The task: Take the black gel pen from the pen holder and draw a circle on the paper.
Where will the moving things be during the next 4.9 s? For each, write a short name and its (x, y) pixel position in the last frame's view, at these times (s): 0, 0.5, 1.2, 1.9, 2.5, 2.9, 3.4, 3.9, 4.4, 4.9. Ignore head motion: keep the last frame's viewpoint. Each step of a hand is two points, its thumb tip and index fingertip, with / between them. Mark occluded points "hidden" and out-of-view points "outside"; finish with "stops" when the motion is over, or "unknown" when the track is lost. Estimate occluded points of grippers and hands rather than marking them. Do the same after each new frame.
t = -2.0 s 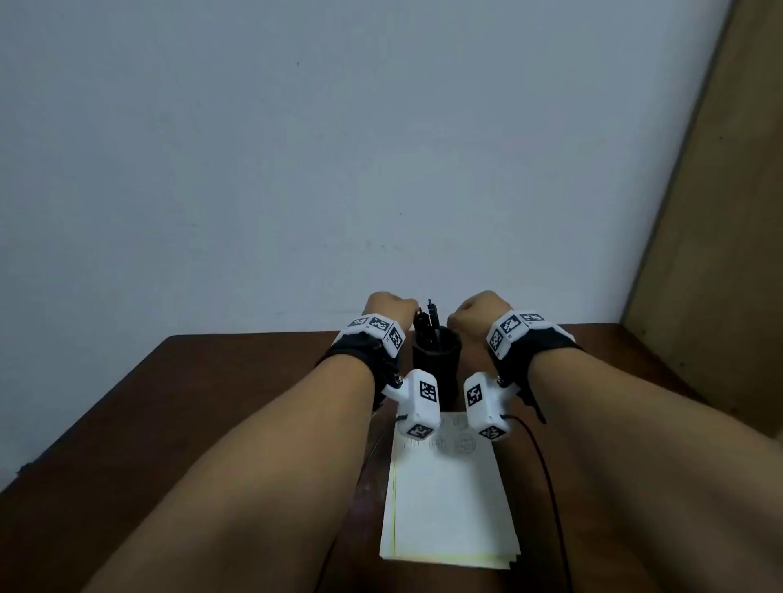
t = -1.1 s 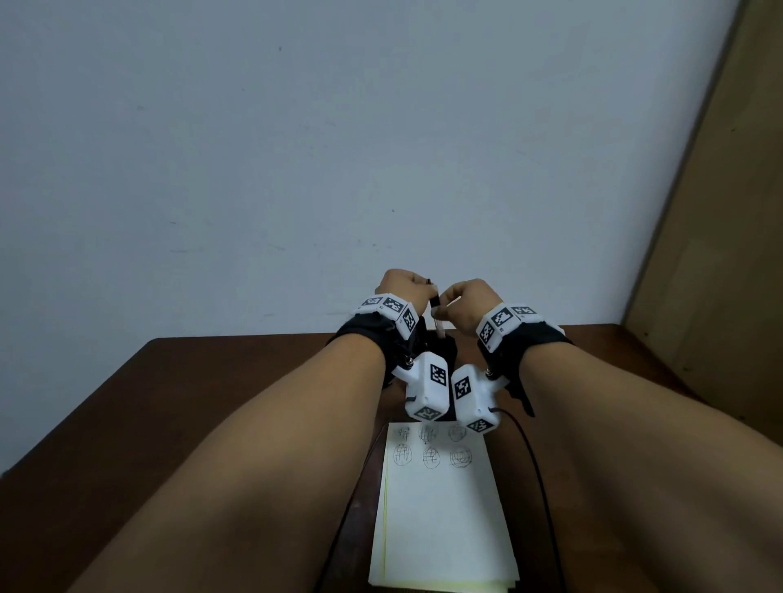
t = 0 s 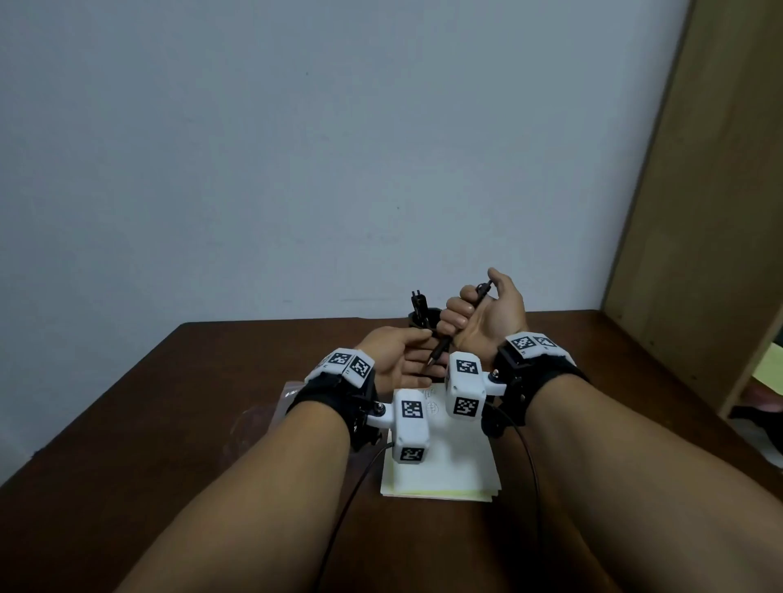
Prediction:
black gel pen (clear barrel with clicker): (467, 311) (462, 326) (463, 365) (451, 379) (454, 379) (455, 382) (478, 375) (472, 373) (465, 371) (465, 373)
black pen grip section: (438, 351) (436, 357) (434, 381) (428, 413) (433, 416) (436, 419) (452, 382) (440, 383) (429, 381) (427, 381)
left hand: (432, 336)/(439, 352) (429, 341)/(440, 360) (407, 362)/(410, 390) (399, 421)/(410, 407) (406, 430)/(411, 412) (403, 427)/(410, 409) (408, 395)/(403, 404) (414, 373)/(418, 397) stops
right hand: (482, 272)/(473, 302) (477, 275)/(465, 308) (456, 348)/(450, 379) (422, 406)/(436, 406) (431, 404)/(445, 400) (434, 408)/(448, 401) (446, 373)/(454, 384) (437, 371)/(445, 376) (496, 342)/(450, 365) (497, 355)/(454, 369)

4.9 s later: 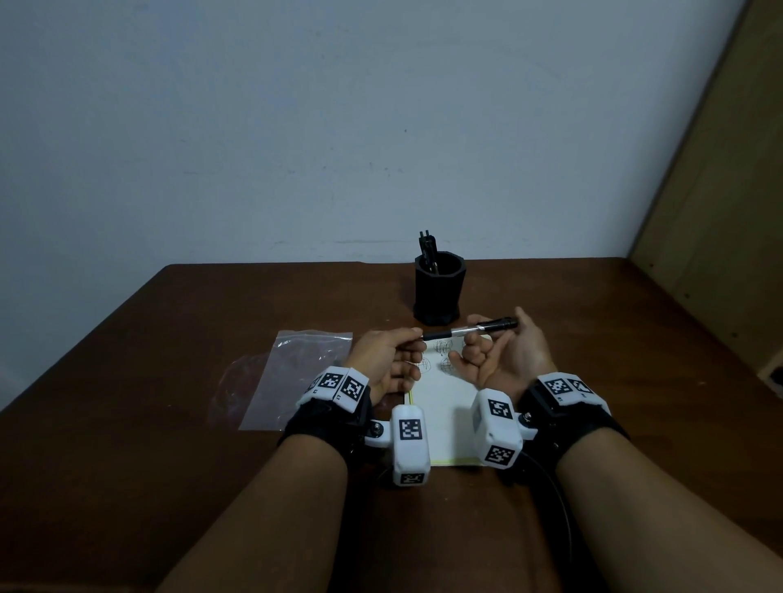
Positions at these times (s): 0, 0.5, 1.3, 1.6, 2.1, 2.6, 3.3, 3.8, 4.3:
black gel pen (clear barrel with clicker): (480, 328) (468, 337) (468, 341) (464, 341) stops
black pen grip section: (436, 335) (428, 338) (426, 342) (426, 344) (427, 345) (424, 344) (421, 343) stops
left hand: (422, 332)/(422, 352) (413, 334)/(409, 350) (413, 324)/(412, 354) (412, 341)/(406, 352) (413, 339)/(407, 352) (414, 331)/(414, 355) (412, 333)/(410, 356) stops
right hand: (515, 307)/(467, 322) (464, 326)/(464, 332) (465, 328)/(465, 337) (463, 327)/(464, 335) (469, 350)/(469, 350) (469, 335)/(470, 351) (472, 337)/(471, 346) (474, 349)/(472, 346) (475, 344)/(473, 343)

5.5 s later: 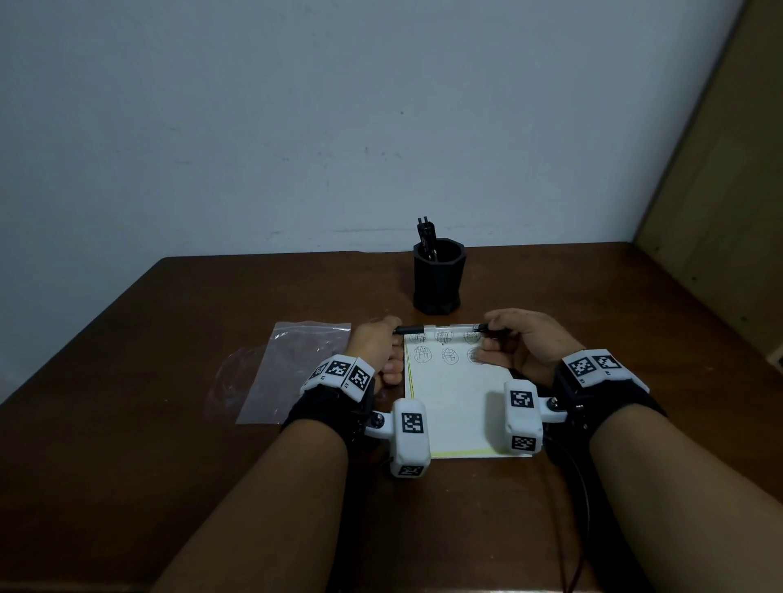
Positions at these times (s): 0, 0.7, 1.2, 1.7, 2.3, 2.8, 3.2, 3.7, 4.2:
black gel pen (clear barrel with clicker): (471, 328) (481, 315) (482, 321) (473, 314) stops
pale, near-empty ink refill: (442, 329) (448, 320) (450, 317) (453, 320) (456, 323) (461, 313) (468, 307) (461, 312) (465, 314)
left hand: (399, 322)/(395, 339) (393, 323)/(392, 338) (391, 322)/(392, 335) (393, 323)/(393, 335) (397, 323)/(390, 339) (405, 308)/(400, 329) (405, 315)/(406, 322) (413, 317)/(411, 315) (418, 311)/(419, 316)
right hand: (487, 329)/(483, 323) (499, 320)/(494, 314) (494, 331)/(487, 320) (490, 323)/(486, 316) (468, 357)/(471, 352) (484, 318)/(481, 319) (501, 316)/(497, 316) stops

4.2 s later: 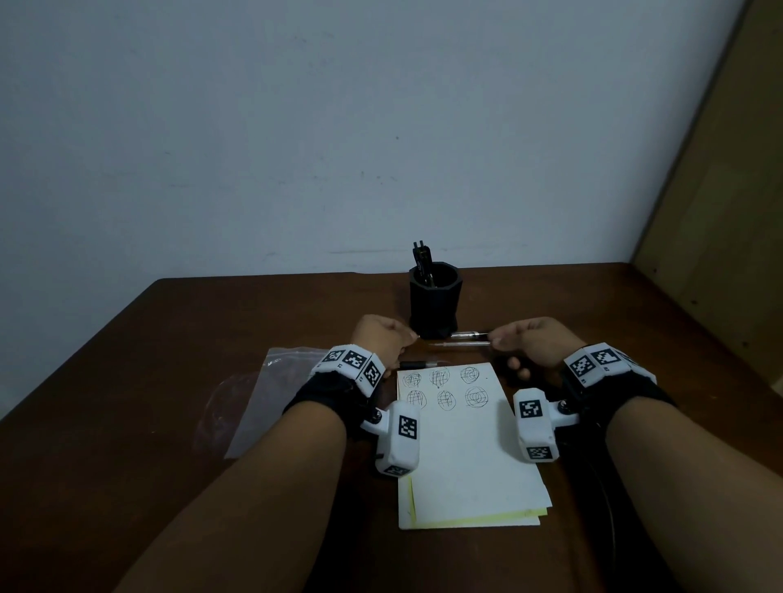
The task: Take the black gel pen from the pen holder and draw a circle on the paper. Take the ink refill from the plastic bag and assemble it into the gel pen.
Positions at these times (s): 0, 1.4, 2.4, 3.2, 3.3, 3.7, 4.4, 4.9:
pale, near-empty ink refill: (460, 345) (457, 366) stops
clear plastic zip bag: (275, 391) (275, 391) (271, 403) (276, 385) (276, 385) (278, 380) (276, 378) (299, 376)
black ink refill: hidden hidden (315, 420) (309, 401) (308, 402) (308, 404) (308, 396) (346, 360)
left hand: (413, 337)/(414, 342) (369, 341)/(374, 347) (288, 368)/(292, 378) (288, 398)/(283, 387) (291, 398)/(284, 387) (291, 382)/(285, 381) (292, 393)/(284, 388) (285, 375)/(285, 375)
right hand: (496, 346)/(489, 345) (442, 324)/(443, 332) (330, 369)/(328, 377) (337, 362)/(343, 380) (340, 361)/(345, 377) (344, 373)/(336, 386) (343, 379)/(338, 394) (380, 337)/(379, 355)

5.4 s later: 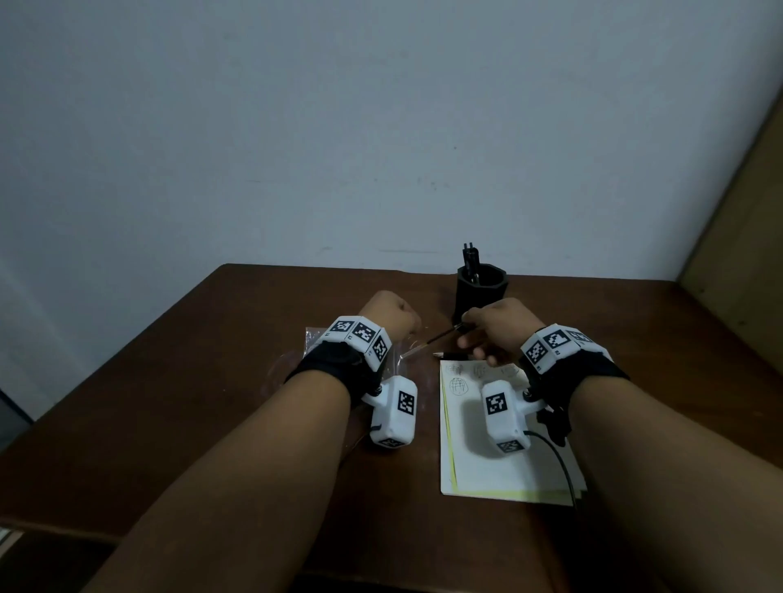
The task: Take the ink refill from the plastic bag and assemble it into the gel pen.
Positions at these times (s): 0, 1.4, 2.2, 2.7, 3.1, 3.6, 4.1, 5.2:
black gel pen (clear barrel with clicker): hidden (511, 333) (515, 331) (505, 335) (513, 339) (521, 363) stops
black ink refill: (432, 340) (471, 326) (487, 321) (482, 296) (480, 303) (486, 327) stops
left hand: (410, 326)/(415, 329) (448, 318)/(447, 314) (468, 315)/(459, 308) (484, 289)/(480, 292) (486, 304)/(479, 305) (458, 343)/(461, 347) (448, 341)/(449, 342) (473, 346)/(455, 335)
right hand: (465, 317)/(464, 333) (522, 340)/(513, 334) (513, 337)/(509, 333) (492, 334)/(493, 325) (495, 328)/(485, 313) (504, 353)/(496, 346) stops

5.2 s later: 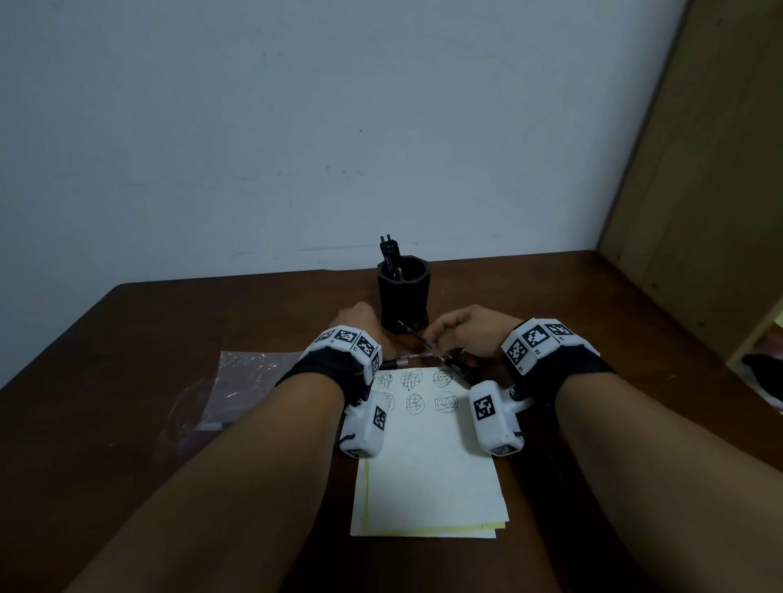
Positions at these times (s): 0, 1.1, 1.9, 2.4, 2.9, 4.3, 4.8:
black pen grip section: (391, 363) (391, 363) (391, 363) (391, 363) (391, 363) (381, 323) (374, 317)
left hand: (402, 346)/(383, 336) (377, 316)/(378, 314) (391, 319)/(390, 314) (397, 317)/(394, 319) (394, 322)/(393, 327) (374, 337)/(373, 323) (365, 332)/(369, 318)
right hand: (435, 350)/(427, 346) (430, 344)/(417, 339) (427, 342)/(416, 337) (421, 350)/(398, 315) (433, 355)/(404, 323) stops

